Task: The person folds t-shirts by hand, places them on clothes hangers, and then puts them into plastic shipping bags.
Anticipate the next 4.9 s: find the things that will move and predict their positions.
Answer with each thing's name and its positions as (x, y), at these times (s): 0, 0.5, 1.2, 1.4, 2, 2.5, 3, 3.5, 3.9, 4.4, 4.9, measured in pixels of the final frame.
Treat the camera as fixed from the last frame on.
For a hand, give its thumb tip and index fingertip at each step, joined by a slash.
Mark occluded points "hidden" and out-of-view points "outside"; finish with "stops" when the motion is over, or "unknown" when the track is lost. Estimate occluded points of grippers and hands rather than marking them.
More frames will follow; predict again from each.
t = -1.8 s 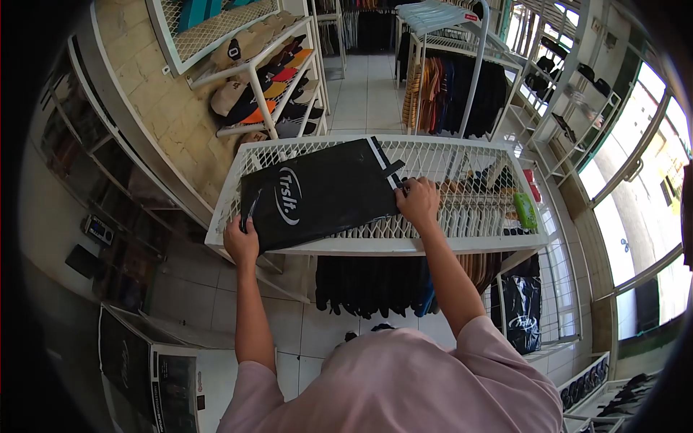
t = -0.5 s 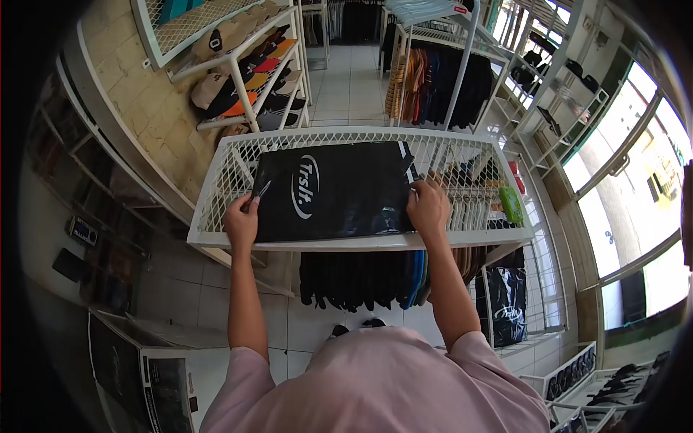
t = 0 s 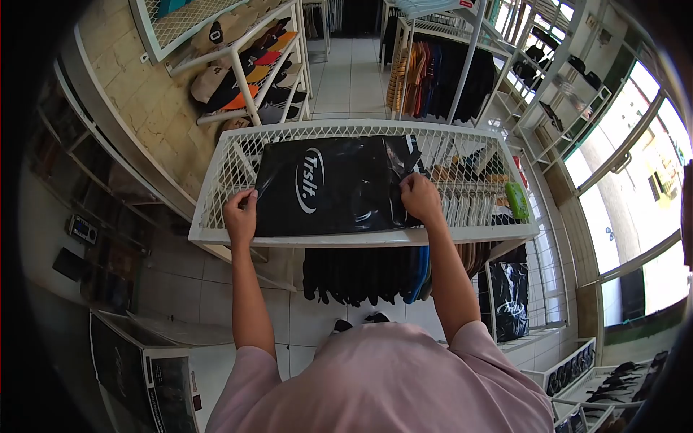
black Trslt plastic shipping bag: (336, 185) (331, 186) (321, 187) (295, 190) (262, 211) (225, 230) (271, 219) (296, 220) (311, 231) (282, 272) (153, 335)
left hand: (253, 192)/(252, 189) (254, 192)/(252, 190) (239, 190)/(240, 187) (208, 197)/(210, 195) (190, 236)/(182, 231) (200, 290)/(204, 280) (295, 271)/(301, 266) (264, 293)/(270, 289) (269, 269)/(268, 261) (239, 284)/(242, 283) (109, 341)/(115, 333)
right hand: (403, 183)/(406, 182) (390, 190)/(398, 180) (391, 171)/(401, 169) (426, 157)/(437, 156) (313, 252)/(327, 225) (257, 195)/(268, 184) (323, 234)/(344, 190) (366, 221)/(375, 192) (368, 232)/(377, 199) (326, 251)/(331, 244) (169, 293)/(170, 296)

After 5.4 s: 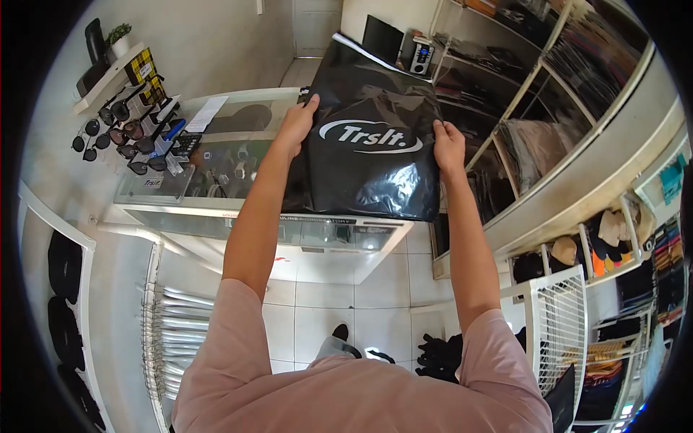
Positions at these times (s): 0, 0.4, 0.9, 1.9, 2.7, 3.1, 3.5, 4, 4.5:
black Trslt plastic shipping bag: (372, 130) (345, 147) (345, 150) (345, 150) (376, 161) stops
black t-shirt with green print: (562, 401) (562, 401) (562, 401) (562, 401) (562, 401) (562, 401) (562, 401) (542, 411) (549, 419)
left hand: (316, 94)/(323, 107) (299, 131)/(291, 131) (295, 142)/(283, 144) (323, 184)/(314, 165) (371, 247)/(369, 229) (488, 367)/(494, 358) (547, 412)/(552, 409) (569, 374)/(577, 369) (541, 395)/(550, 386)
right hand: (436, 120)/(431, 125) (398, 137)/(406, 139) (387, 149)/(409, 146) (393, 180)/(411, 169) (447, 263)/(463, 247) (515, 384)/(526, 381) outside outside outside

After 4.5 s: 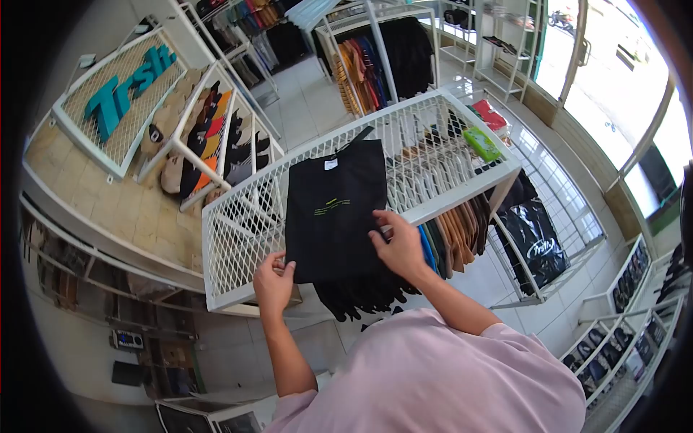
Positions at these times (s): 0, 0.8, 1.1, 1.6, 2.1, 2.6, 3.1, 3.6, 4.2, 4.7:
black t-shirt with green print: (336, 213) (344, 214) (338, 213) (321, 165) (315, 190) (312, 168) (317, 194) (332, 227) (323, 211) (344, 213)
left hand: (293, 263)/(283, 252) (299, 217)/(281, 209) (287, 187)/(290, 186) (258, 148)/(264, 153) (302, 257)/(280, 215) (277, 191)/(264, 189) (262, 187)/(251, 188) (286, 223)/(258, 207) (308, 235)/(285, 217) (357, 145)/(348, 148)
right hand: (372, 235)/(377, 213) (362, 178)/(382, 158) (343, 152)/(344, 156) (341, 105)/(348, 114) (369, 218)/(362, 173) (348, 151)/(366, 148) (337, 142)/(354, 134) (357, 193)/(378, 173) (381, 241)/(396, 210) (372, 261)/(392, 248)

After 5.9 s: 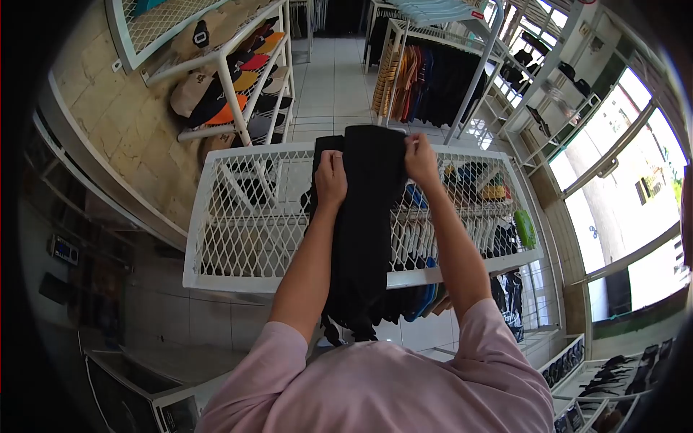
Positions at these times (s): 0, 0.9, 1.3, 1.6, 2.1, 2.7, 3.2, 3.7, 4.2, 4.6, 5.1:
black t-shirt with green print: (362, 216) (386, 224) (382, 229) (383, 232) (394, 245) (382, 236) (385, 235) (405, 225) (410, 231) (384, 233) (355, 240)
left hand: (338, 155)/(338, 157) (331, 273)/(326, 281) (327, 295)/(328, 297) (337, 298)/(334, 305) (311, 318)/(309, 324) (328, 309)/(319, 299) (333, 314)/(319, 299) (405, 322)/(410, 291) (370, 192)/(354, 194) (294, 155)/(286, 156) (252, 198)/(235, 199)
right hand: (407, 138)/(411, 139) (453, 251)/(455, 256) (403, 291)/(405, 291) (408, 292)/(411, 293) (483, 295)/(487, 295) (382, 230)/(389, 223) (307, 180)/(316, 175) (414, 155)/(412, 162) (414, 180)/(429, 175) (423, 169)/(427, 176) (429, 171)/(430, 174)

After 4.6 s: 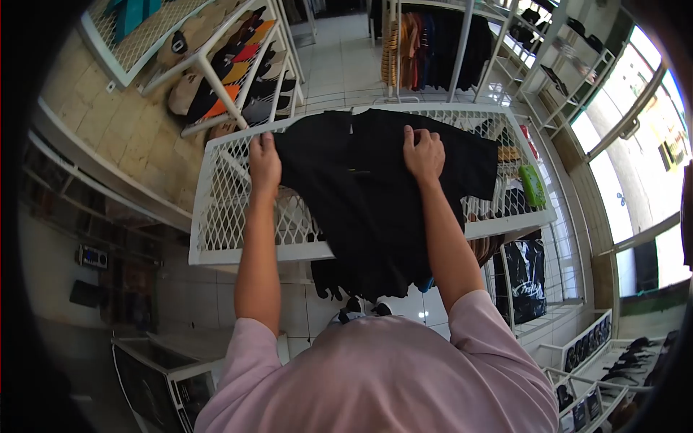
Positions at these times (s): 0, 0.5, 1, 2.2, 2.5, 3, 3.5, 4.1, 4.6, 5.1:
black t-shirt with green print: (374, 197) (345, 205) (351, 206) (350, 167) (359, 182) (360, 186) (357, 182) (353, 183) (361, 192) (363, 194)
left hand: (267, 130)/(266, 132) (238, 176)/(226, 179) (264, 261)/(258, 268) (225, 105)/(226, 98) (259, 124)/(261, 129) (267, 146)/(268, 150) (272, 166)/(271, 168) (226, 221)/(224, 201) (256, 252)/(257, 243) (240, 253)/(245, 244)
right hand: (407, 128)/(416, 135) (412, 128)/(419, 132) (456, 229)/(465, 231) (466, 68)/(470, 48) (433, 98)/(455, 90) (434, 123)/(448, 112) (433, 144)/(451, 128) (486, 191)/(491, 166) (469, 247)/(481, 226) (496, 241)/(494, 230)

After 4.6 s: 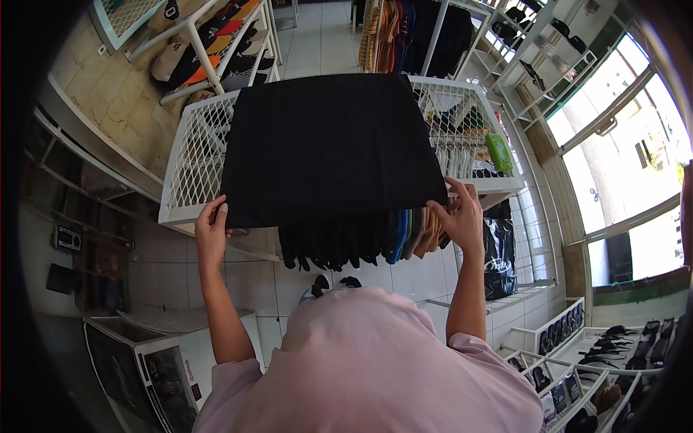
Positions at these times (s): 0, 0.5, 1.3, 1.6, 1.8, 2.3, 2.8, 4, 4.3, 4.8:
black t-shirt with green print: (330, 149) (332, 150) (316, 152) stops
white clothes hanger: hidden hidden hidden hidden hidden hidden hidden outside (201, 426) (304, 271)
left hand: (224, 203)/(227, 196) (210, 201)/(215, 193) (260, 255)/(258, 252) (259, 294)/(256, 289) (247, 336)/(242, 332) outside outside outside (210, 431)/(201, 432) (288, 297)/(271, 288)
right hand: (435, 199)/(447, 181) (462, 193)/(459, 180) (406, 230)/(405, 219) (317, 274)/(313, 267) (272, 318)/(265, 313) outside outside outside (212, 411)/(206, 404) (334, 273)/(320, 257)

